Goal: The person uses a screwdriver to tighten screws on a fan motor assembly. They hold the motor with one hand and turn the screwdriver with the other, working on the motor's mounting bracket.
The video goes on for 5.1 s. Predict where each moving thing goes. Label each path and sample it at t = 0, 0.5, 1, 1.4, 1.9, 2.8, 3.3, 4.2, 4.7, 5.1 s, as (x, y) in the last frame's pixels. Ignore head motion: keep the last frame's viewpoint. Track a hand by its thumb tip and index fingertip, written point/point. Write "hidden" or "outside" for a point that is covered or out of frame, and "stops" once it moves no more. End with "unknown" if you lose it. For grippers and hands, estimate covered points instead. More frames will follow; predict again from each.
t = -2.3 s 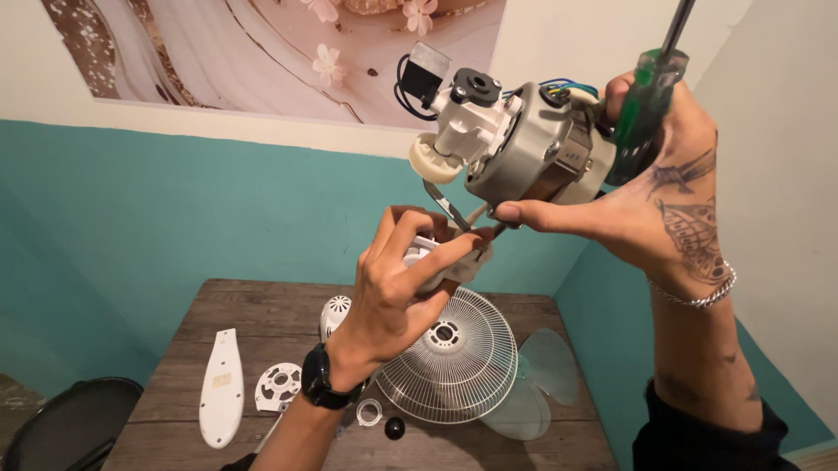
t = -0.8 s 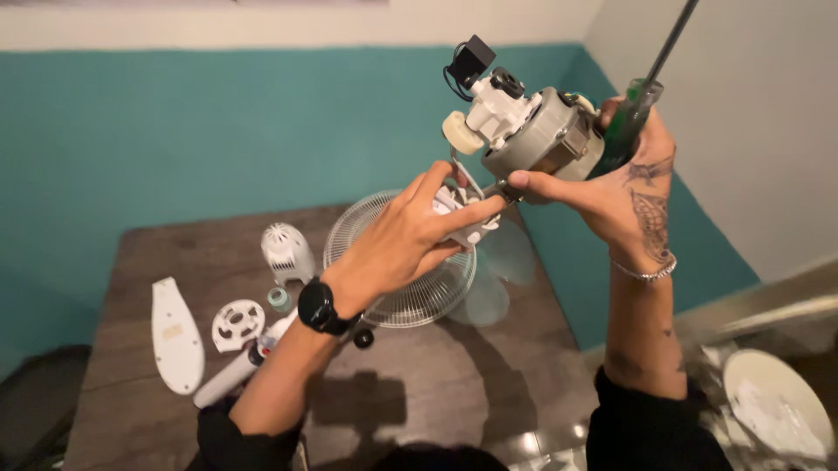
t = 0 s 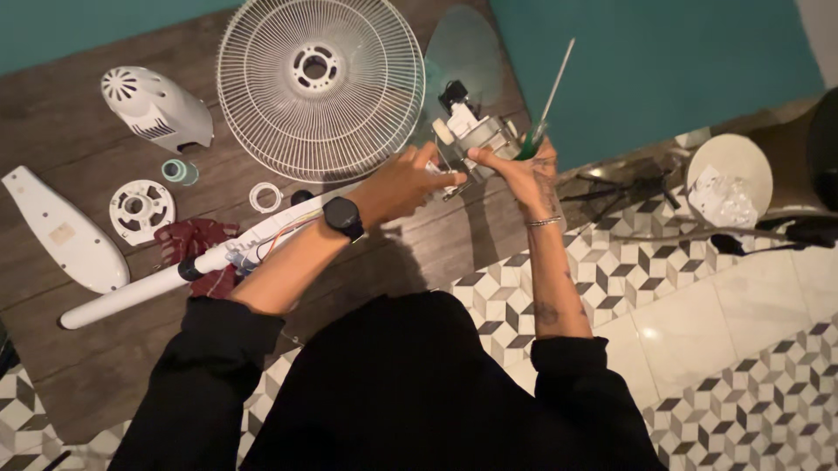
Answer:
grey metal fan motor: (481, 139) (467, 195) (458, 220) (456, 233) (459, 240) stops
green-handled screwdriver: (541, 124) (508, 188) (495, 215) (495, 227) (487, 261) (490, 256) stops
white fan stand pole with control panel: (249, 246) (268, 261) (275, 279) (277, 289) stops
left hand: (425, 197)/(465, 178) (431, 222)/(458, 219) (431, 244)/(452, 242) (431, 257)/(452, 256) (424, 263)/(450, 258) (418, 263)/(446, 259) stops
right hand: (473, 150)/(510, 138) (470, 201)/(491, 204) (459, 230)/(469, 233) (462, 240)/(483, 243) (495, 271)/(498, 269) (496, 261)/(501, 252) stops

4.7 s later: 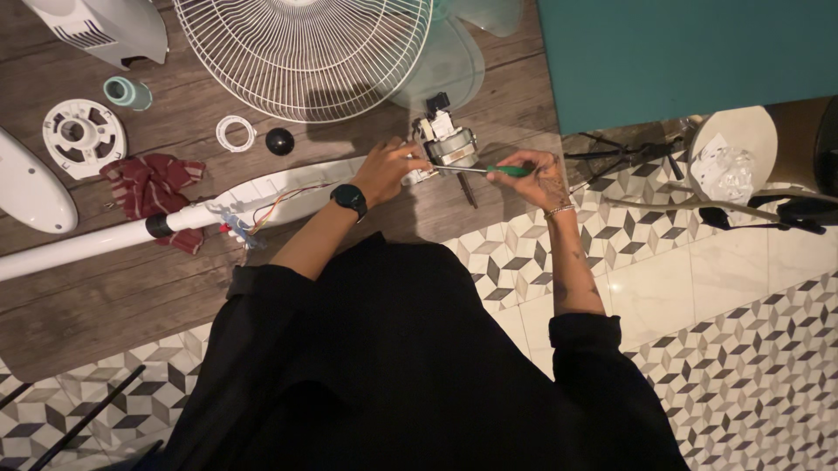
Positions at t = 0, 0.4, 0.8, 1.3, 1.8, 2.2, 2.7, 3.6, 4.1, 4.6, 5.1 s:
green-handled screwdriver: (492, 170) (492, 169) (493, 169) (495, 168) (495, 168) (494, 164) (498, 148) (501, 149) (501, 149) (501, 153) (501, 156)
right hand: (489, 177)/(499, 169) (491, 176)/(501, 168) (492, 176)/(500, 168) (493, 176)/(501, 167) (493, 177)/(501, 167) (503, 179)/(498, 158) (504, 142)/(518, 134) (507, 143)/(527, 137) (506, 143)/(527, 139) (508, 148)/(526, 145) (509, 151)/(525, 148)

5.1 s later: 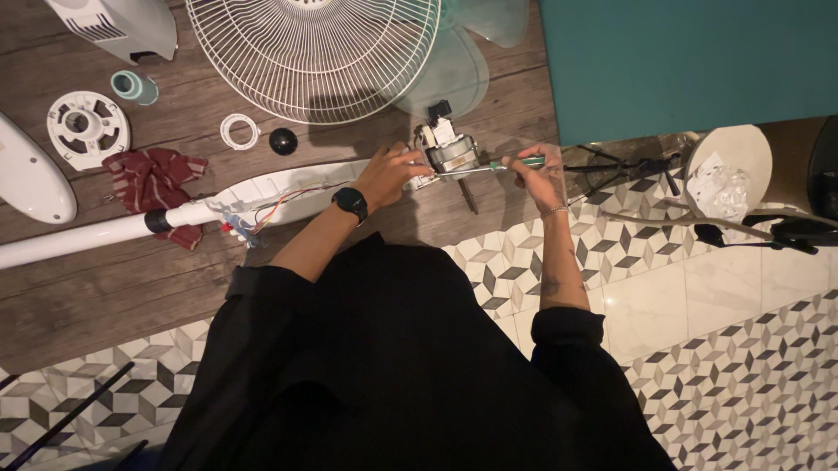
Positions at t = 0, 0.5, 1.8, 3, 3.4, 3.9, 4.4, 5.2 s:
green-handled screwdriver: (498, 165) (495, 167) (450, 207) (419, 197) stops
left hand: (395, 177)/(430, 175) (401, 186)/(424, 179) (403, 179)/(427, 171) (405, 182)/(427, 171) (402, 180)/(430, 160) (408, 182)/(412, 160) (407, 180)/(406, 150) (405, 181)/(405, 154)
right hand: (505, 160)/(522, 157) (502, 161)/(519, 161) (465, 218)/(473, 209) (419, 181)/(427, 174) stops

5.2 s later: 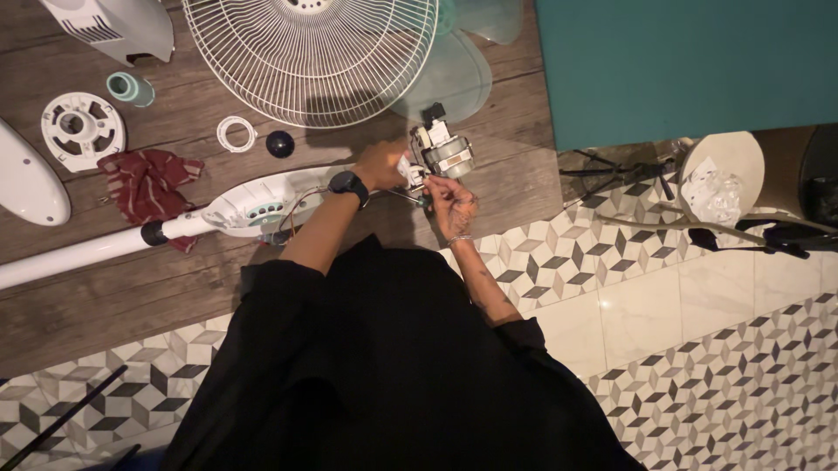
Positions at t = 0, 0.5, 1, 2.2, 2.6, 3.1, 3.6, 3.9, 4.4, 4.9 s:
left hand: (406, 181)/(405, 154) (405, 187)/(408, 161) (406, 183)/(425, 165) (410, 189)/(426, 169) (421, 183)/(420, 177) (422, 194)/(416, 179) (423, 200)/(423, 175) (418, 195)/(422, 177) (409, 194)/(422, 178) (409, 192)/(421, 176)
right hand: (426, 182)/(429, 177) (422, 185)/(424, 180) (426, 185)/(430, 177) (424, 186)/(426, 183) (429, 190)/(425, 182) (433, 191)/(426, 182) (432, 192)/(426, 186) (428, 193)/(425, 186) (437, 192)/(430, 187) (431, 225)/(435, 210)

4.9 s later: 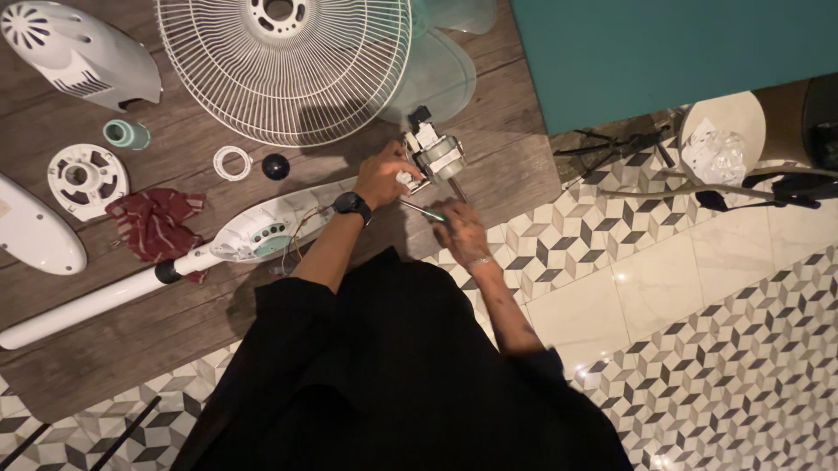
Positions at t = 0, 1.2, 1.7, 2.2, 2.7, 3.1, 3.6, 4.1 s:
green-handled screwdriver: (429, 215) (465, 196) (466, 198) (467, 200) (469, 202) (437, 230) (399, 228) (402, 230)
right hand: (434, 225)/(436, 211) (477, 206)/(478, 192) (476, 207)/(478, 193) (475, 208)/(477, 194) (476, 208)/(478, 194) (443, 237)/(448, 225) (407, 214)/(407, 201) (405, 205)/(399, 192)

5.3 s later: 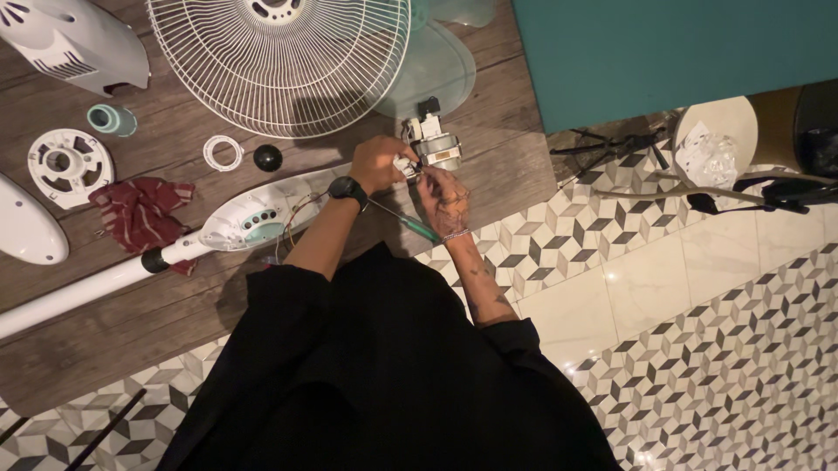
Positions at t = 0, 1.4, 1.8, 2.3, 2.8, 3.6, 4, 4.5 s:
left hand: (405, 179)/(412, 159) (408, 179)/(415, 158) (409, 177)/(415, 155) (408, 173)/(418, 153) (407, 178)/(400, 148) (393, 172)/(396, 132) (391, 187)/(395, 133) (389, 189)/(419, 140)

